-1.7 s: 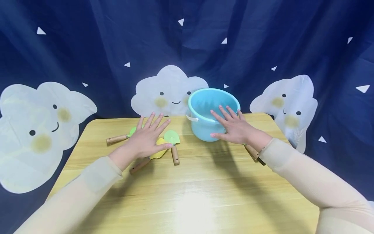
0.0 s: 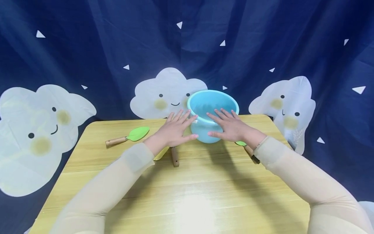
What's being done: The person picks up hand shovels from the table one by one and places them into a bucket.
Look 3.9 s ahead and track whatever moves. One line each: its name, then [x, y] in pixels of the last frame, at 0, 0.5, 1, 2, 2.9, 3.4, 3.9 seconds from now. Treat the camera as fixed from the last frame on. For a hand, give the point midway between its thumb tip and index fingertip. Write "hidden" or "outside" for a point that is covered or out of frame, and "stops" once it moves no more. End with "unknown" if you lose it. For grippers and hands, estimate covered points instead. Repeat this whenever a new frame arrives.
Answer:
left hand: [196, 125] [200, 123] [203, 121] [207, 119] [204, 121] [203, 123] [202, 124]

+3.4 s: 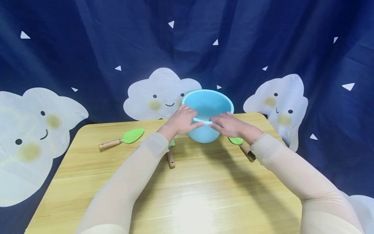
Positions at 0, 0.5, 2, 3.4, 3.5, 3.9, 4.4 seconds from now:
light blue plastic bucket: [207, 116] [206, 117] [197, 126] [188, 135] [187, 135] [184, 138] [182, 139]
left hand: [198, 123] [197, 124] [187, 137] [179, 152] [178, 152] [176, 155] [174, 157]
right hand: [210, 127] [209, 129] [202, 141] [195, 154] [195, 154] [192, 157] [191, 158]

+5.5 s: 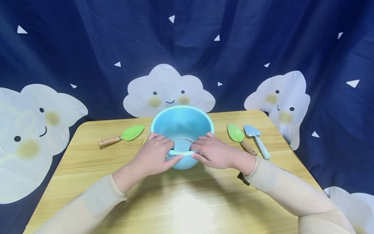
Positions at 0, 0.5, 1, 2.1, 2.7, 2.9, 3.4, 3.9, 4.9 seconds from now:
left hand: [174, 156] [160, 130] [133, 119] [117, 125] [117, 136] [117, 137] [115, 140] [114, 142] [114, 144]

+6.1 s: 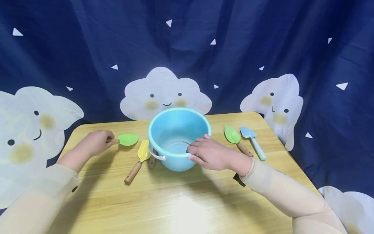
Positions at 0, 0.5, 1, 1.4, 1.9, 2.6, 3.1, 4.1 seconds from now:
green hand shovel with wooden handle: [117, 140] [117, 141] [118, 139] [117, 132] [118, 120] [123, 101] [141, 106] [165, 125]
left hand: [112, 143] [112, 140] [114, 139] [114, 131] [111, 117] [110, 98] [130, 104] [159, 125]

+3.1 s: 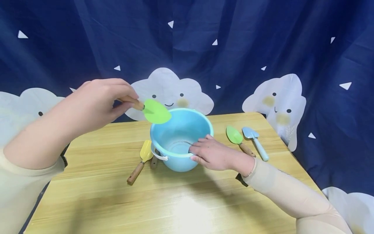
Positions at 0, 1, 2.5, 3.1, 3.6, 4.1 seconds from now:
green hand shovel with wooden handle: [143, 107] [167, 125] [177, 138] [180, 140] [182, 140] [183, 139]
left hand: [133, 105] [161, 125] [173, 135] [178, 139] [181, 138] [181, 134]

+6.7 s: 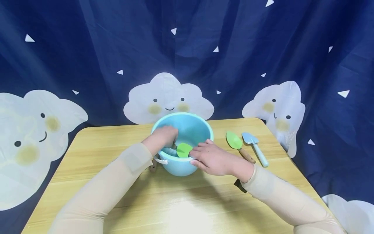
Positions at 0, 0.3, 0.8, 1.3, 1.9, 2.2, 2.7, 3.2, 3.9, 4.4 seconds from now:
left hand: [172, 147] [172, 147] [173, 146] [173, 146] [179, 136] [182, 132] [172, 125] [156, 123] [138, 133] [142, 150]

